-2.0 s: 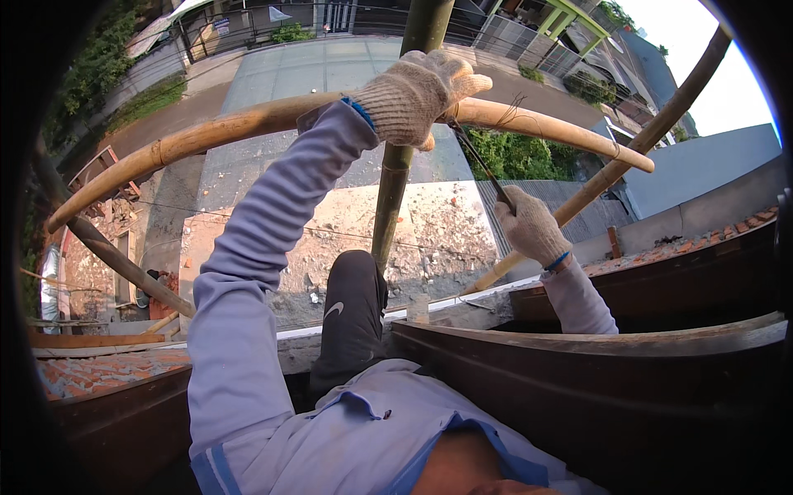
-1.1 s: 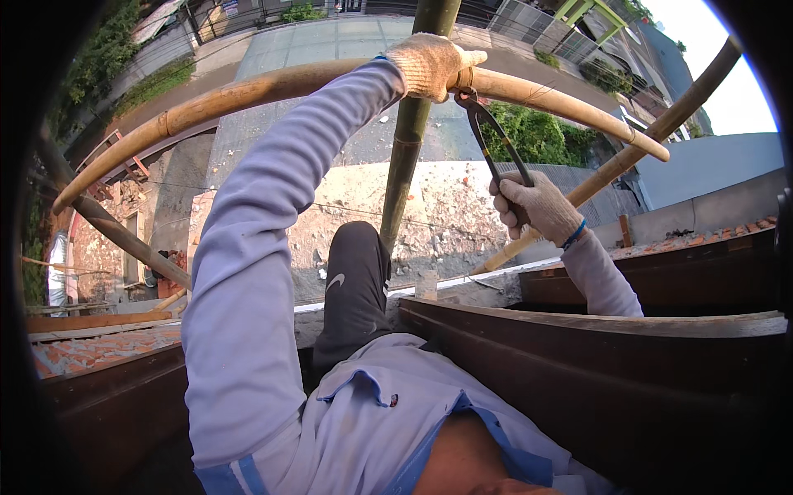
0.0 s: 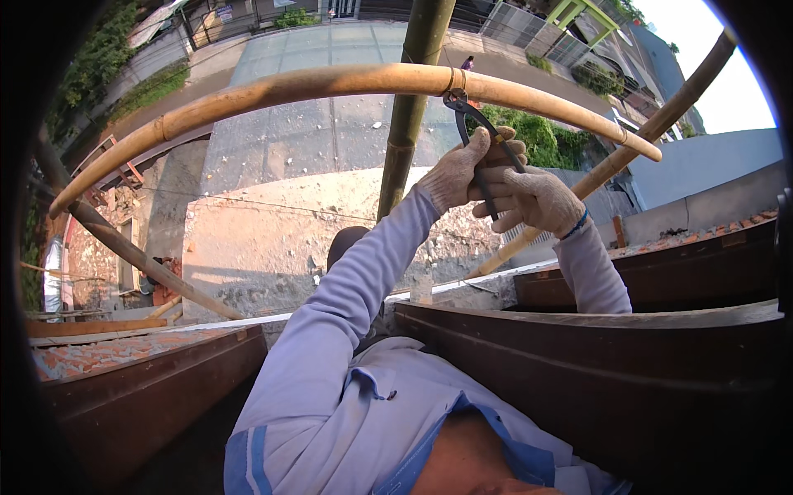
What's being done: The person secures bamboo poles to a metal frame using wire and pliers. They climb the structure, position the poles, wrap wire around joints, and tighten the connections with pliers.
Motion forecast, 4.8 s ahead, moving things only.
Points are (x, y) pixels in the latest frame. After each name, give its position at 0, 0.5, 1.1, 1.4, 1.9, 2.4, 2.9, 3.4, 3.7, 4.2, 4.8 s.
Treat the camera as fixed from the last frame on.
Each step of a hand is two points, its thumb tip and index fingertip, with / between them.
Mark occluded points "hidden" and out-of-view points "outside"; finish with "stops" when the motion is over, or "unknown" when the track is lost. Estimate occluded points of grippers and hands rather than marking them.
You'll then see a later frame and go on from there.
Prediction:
black metal pincer pliers: (481, 144) (481, 142) (484, 134) (479, 126) (480, 162) (496, 144) (491, 119) (478, 145) (492, 139) (489, 121) (484, 143)
left hand: (479, 128)/(507, 134) (475, 121)/(503, 125) (480, 105)/(497, 123) (484, 101)/(499, 120) (471, 117)/(492, 132) (491, 105)/(505, 120) (494, 99)/(514, 120) (482, 123)/(498, 134) (490, 110)/(504, 124) (499, 104)/(512, 120) (484, 124)/(508, 127)
right hand: (508, 170)/(479, 175) (505, 172)/(484, 177) (503, 186)/(521, 153) (515, 167)/(521, 145) (484, 194)/(465, 193) (507, 191)/(527, 146) (519, 154)/(521, 131) (504, 193)/(472, 188) (511, 184)/(517, 166) (517, 153)/(518, 133) (493, 186)/(487, 192)

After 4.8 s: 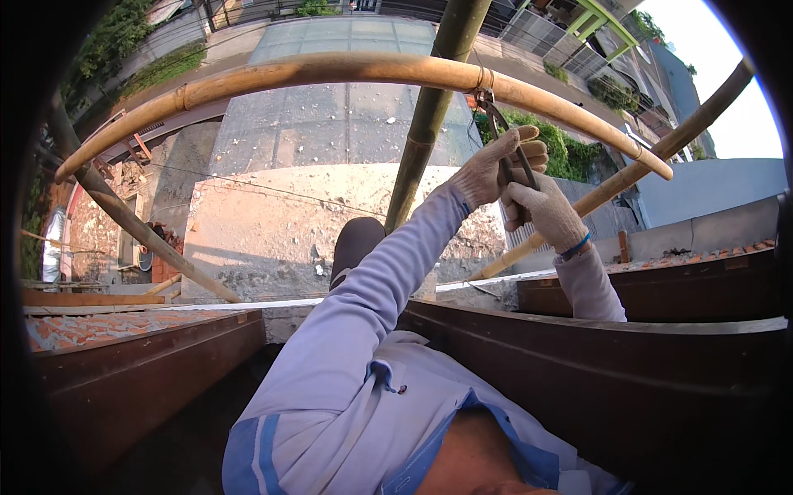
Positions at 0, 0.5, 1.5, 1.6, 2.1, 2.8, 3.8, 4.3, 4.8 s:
black metal pincer pliers: (507, 146) (504, 138) (511, 137) (511, 139) (516, 139) (510, 135) (494, 146) (490, 146) (477, 232)
left hand: (509, 128)/(531, 133) (510, 117)/(525, 140) (518, 120)/(528, 143) (517, 121)/(524, 144) (528, 124)/(537, 142) (535, 132)/(527, 151) (504, 139)/(515, 154) (511, 164)/(483, 169) (458, 225)/(434, 204)
right hand: (513, 188)/(506, 195) (519, 172)/(501, 180) (526, 177)/(508, 192) (527, 178)/(510, 195) (525, 180)/(525, 186) (522, 179)/(514, 189) (509, 196)/(488, 184) (475, 209)/(474, 180) (517, 255)/(498, 224)

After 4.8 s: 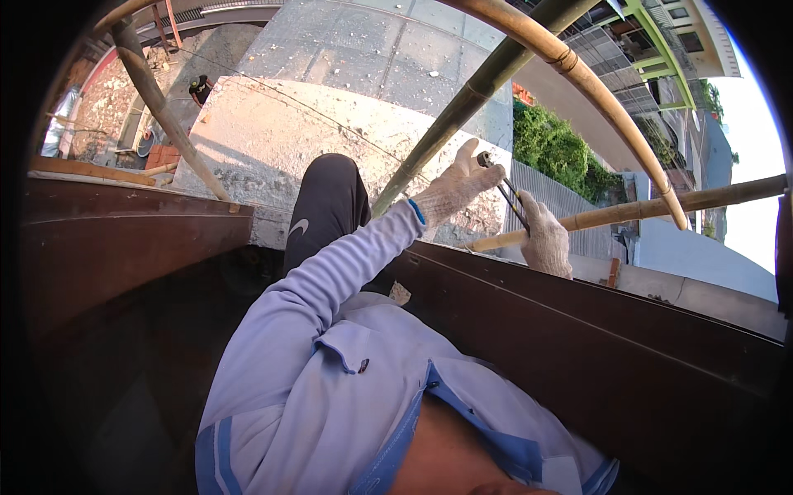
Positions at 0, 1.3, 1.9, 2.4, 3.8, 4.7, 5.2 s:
black metal pincer pliers: (507, 191) (332, 269) (324, 229) (326, 223) hidden hidden hidden
left hand: (497, 174)/(473, 151) (142, 315)/(87, 315) (262, 413)/(255, 407) (273, 364)/(274, 362) (361, 388)/(358, 383) (447, 363)/(448, 358) (445, 346)/(444, 341)
right hand: (533, 228)/(526, 192) (340, 291)/(349, 273) (344, 249)/(345, 219) (370, 292)/(372, 287) (309, 331)/(310, 327) (309, 375)/(309, 371) (305, 406)/(305, 403)

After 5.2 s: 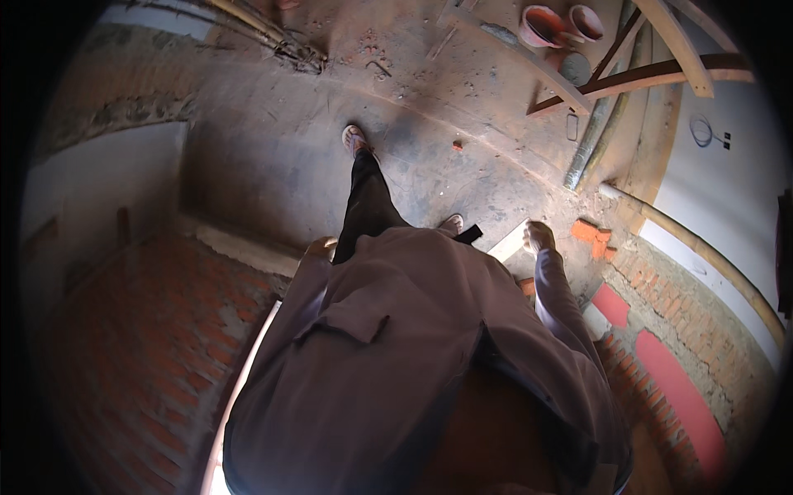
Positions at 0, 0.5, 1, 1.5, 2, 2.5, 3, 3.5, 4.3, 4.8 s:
left hand: (336, 242)/(334, 237) (256, 132)/(255, 128) (318, 57)/(325, 62) outside outside outside outside outside unknown
right hand: (524, 223)/(520, 222) (456, 141)/(457, 141) (391, 18)/(405, 15) outside outside outside outside outside unknown

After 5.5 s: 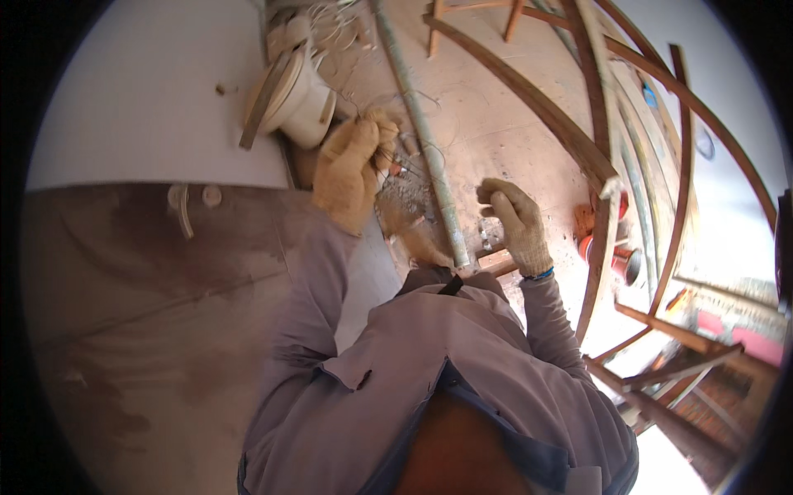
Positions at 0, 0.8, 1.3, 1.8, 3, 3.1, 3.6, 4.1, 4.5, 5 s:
bunch of thin tie wire: (399, 118) (621, 325) (565, 424) (553, 468) outside outside (627, 491) (628, 492) (630, 489) outside
left hand: (365, 123)/(384, 117) (592, 311)/(597, 308) (559, 400)/(554, 404) (566, 459)/(555, 458) outside outside (639, 488)/(631, 489) (636, 489)/(638, 485) (638, 484)/(636, 480) (631, 491)/(630, 491)
right hand: (497, 199)/(486, 188) (650, 388)/(651, 362) (591, 440)/(598, 436) (565, 468)/(579, 461) outside (595, 494)/outside outside outside/(609, 494) outside outside

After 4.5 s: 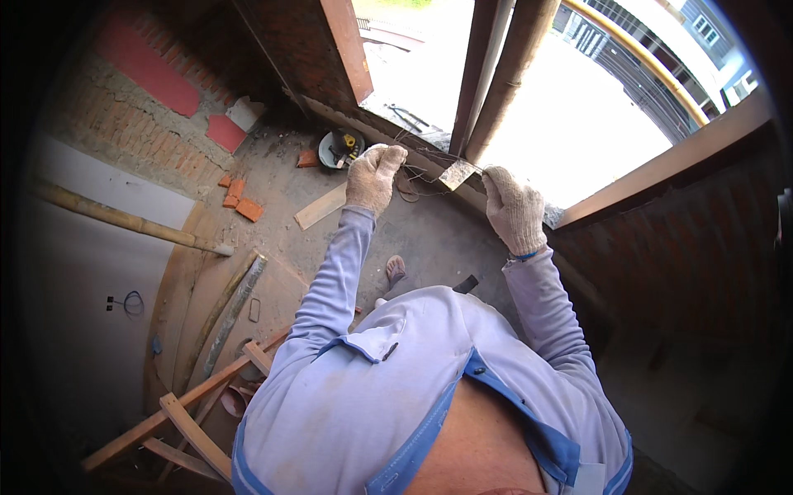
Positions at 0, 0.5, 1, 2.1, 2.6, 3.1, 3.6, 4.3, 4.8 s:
bunch of thin tie wire: (424, 158) (455, 124) (451, 107) (400, 92) (404, 85) (398, 101) (386, 128) (468, 157) (409, 67)
single strand of thin wire: hidden hidden hidden hidden hidden hidden (622, 135) (630, 115) hidden
left hand: (397, 146)/(400, 155) (435, 118)/(438, 120) (403, 91)/(413, 95) (360, 79)/(369, 75) (378, 75)/(389, 74) (367, 77)/(374, 74) (337, 135)/(345, 129) (480, 157)/(492, 171) (394, 68)/(413, 92)
right hand: (488, 180)/(486, 173) (522, 144)/(523, 142) (585, 138)/(572, 139) (544, 125)/(533, 122) (508, 101)/(521, 73) (507, 106)/(497, 105) (581, 148)/(571, 140) (577, 135)/(568, 124) (556, 176)/(539, 155)

